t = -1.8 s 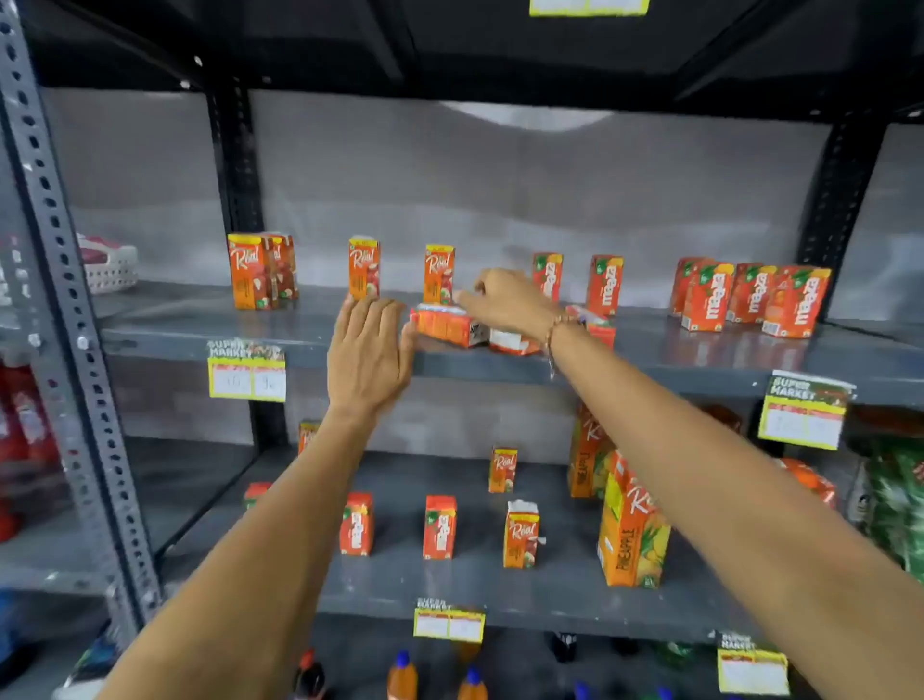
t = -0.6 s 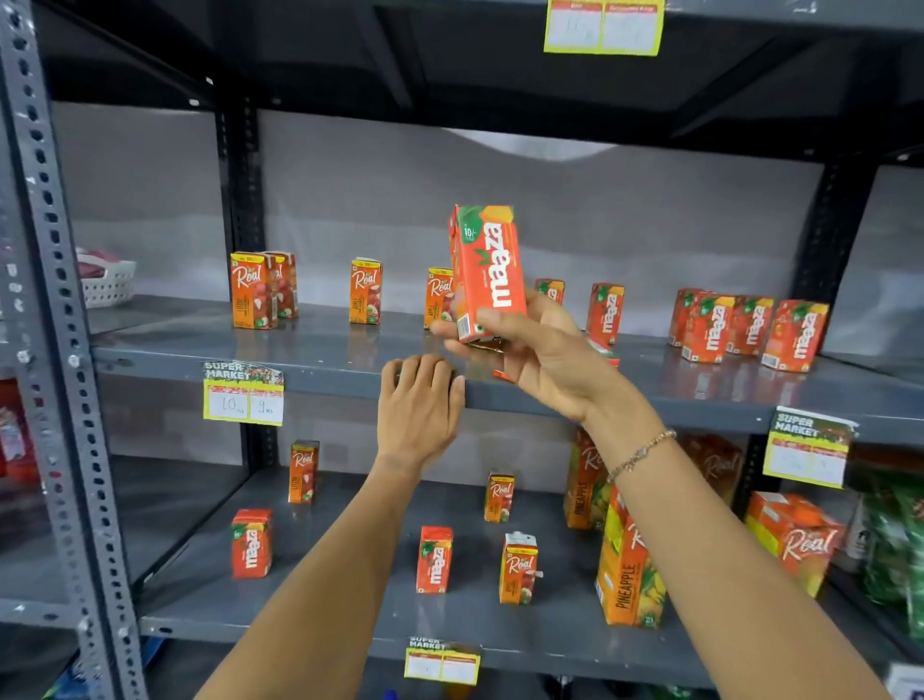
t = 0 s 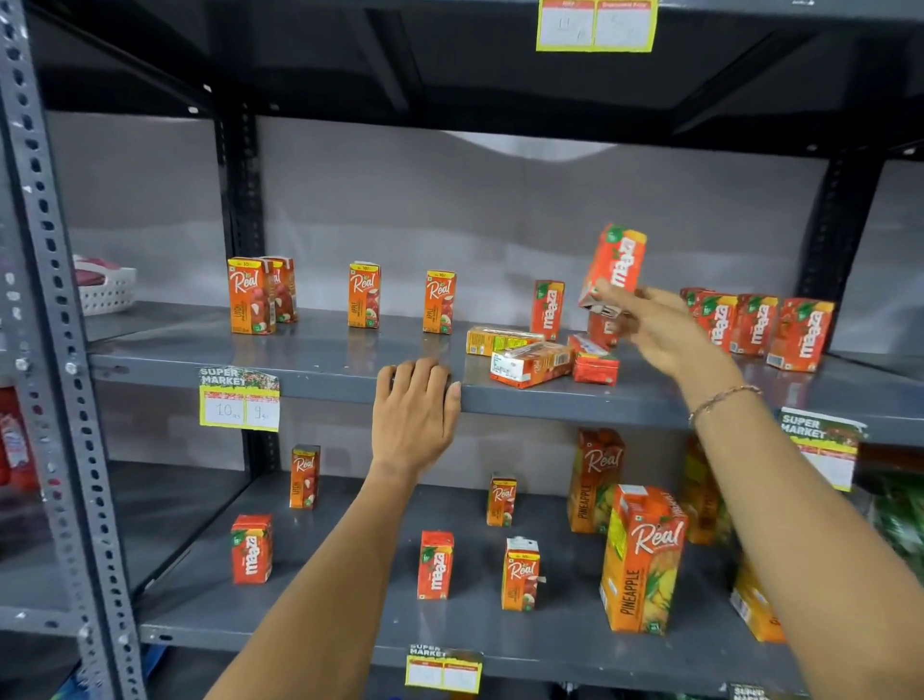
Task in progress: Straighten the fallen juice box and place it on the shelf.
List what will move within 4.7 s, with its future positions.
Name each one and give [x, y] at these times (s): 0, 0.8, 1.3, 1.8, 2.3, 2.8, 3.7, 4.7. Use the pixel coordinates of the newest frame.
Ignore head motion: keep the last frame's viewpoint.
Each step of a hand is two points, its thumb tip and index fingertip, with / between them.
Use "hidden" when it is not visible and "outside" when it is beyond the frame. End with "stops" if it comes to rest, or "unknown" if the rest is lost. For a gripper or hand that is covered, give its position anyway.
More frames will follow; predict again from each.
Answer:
red Maaza juice box: [615, 267] [613, 321] stops
red Maaza juice box: [592, 359] [592, 359] [602, 367] [618, 369] [607, 368] [628, 279] [537, 267] [565, 322]
right hand: [595, 289]/[597, 288] [627, 340]/[649, 324] [572, 345]/[596, 346] [578, 363]/[615, 348] [636, 362]/[576, 349] [630, 277]/[615, 284] [520, 325]/[526, 286] [573, 355]/[583, 344]

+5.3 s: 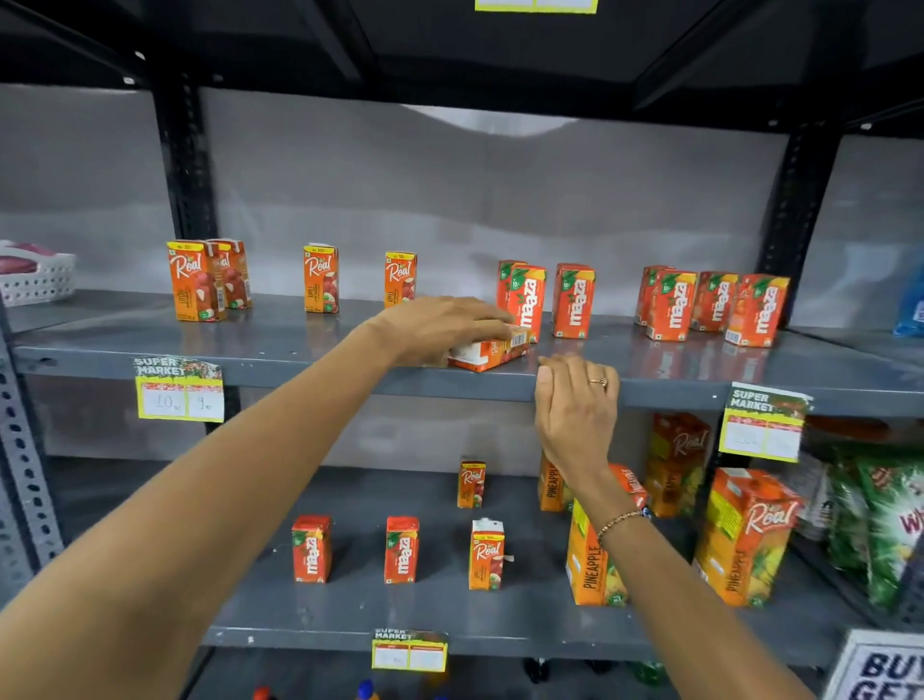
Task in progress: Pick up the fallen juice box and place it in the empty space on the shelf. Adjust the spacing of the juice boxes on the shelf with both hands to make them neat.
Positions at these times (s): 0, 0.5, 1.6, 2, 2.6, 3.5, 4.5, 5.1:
small orange Real juice box: [489, 351] [436, 276] [277, 252] [288, 285] [278, 286] [278, 286] [278, 286] [285, 277]
small orange Real juice box: [460, 324] [460, 324] [460, 324] [460, 324] [474, 329] [369, 281] [384, 290] [386, 284]
left hand: [458, 351]/[516, 323] [428, 255]/[453, 268] [286, 266]/[268, 245] [286, 294]/[280, 282] [479, 328]/[478, 304] [398, 310]/[397, 272] [371, 292]/[368, 282] [315, 307]/[270, 276]
right hand: [550, 364]/[550, 369] [531, 359]/[530, 366] [455, 359]/[458, 369] [453, 360]/[456, 366] [455, 358]/[460, 368] [453, 359]/[457, 367] [455, 352]/[454, 366] [357, 310]/[409, 297]

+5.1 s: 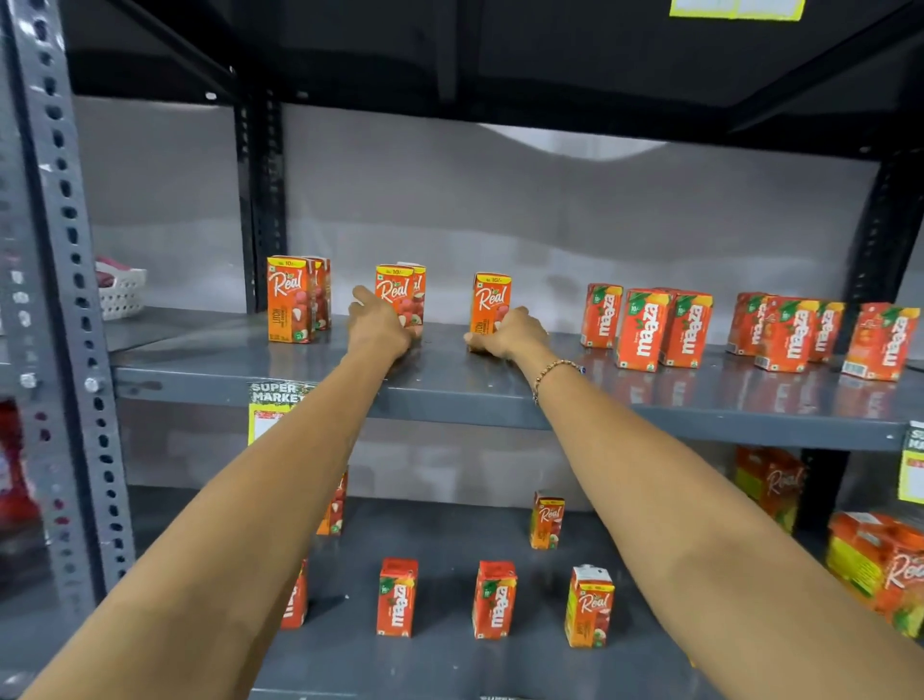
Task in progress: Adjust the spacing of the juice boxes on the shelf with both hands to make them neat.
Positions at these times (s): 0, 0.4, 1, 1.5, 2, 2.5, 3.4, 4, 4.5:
red Maaza juice box: [642, 329] [642, 329] [642, 329] [642, 329] [642, 329] [642, 329] [619, 320] stops
left hand: [417, 329]/[368, 296] [422, 328]/[381, 292] [425, 333]/[385, 295] [426, 334]/[388, 295] [449, 300]/[432, 283] [517, 325]/[473, 296] [637, 341]/[591, 309] [644, 340]/[599, 307] [650, 341]/[603, 306]
right hand: [460, 334]/[507, 320] [471, 333]/[511, 317] [466, 331]/[508, 315] [465, 332]/[508, 316] [513, 350]/[528, 351] [588, 358]/[573, 366] [668, 341]/[710, 322] stops

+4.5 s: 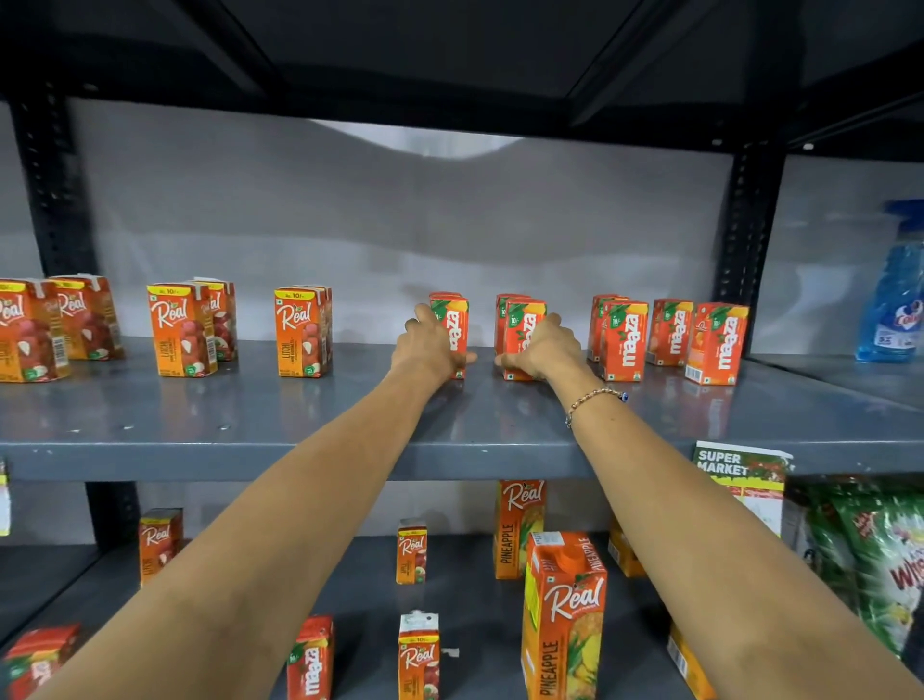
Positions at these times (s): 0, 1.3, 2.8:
left hand: [474, 356]/[427, 318] [332, 347]/[279, 320] [325, 348]/[273, 322]
right hand: [495, 357]/[542, 327] [415, 352]/[462, 329] [492, 358]/[541, 338]

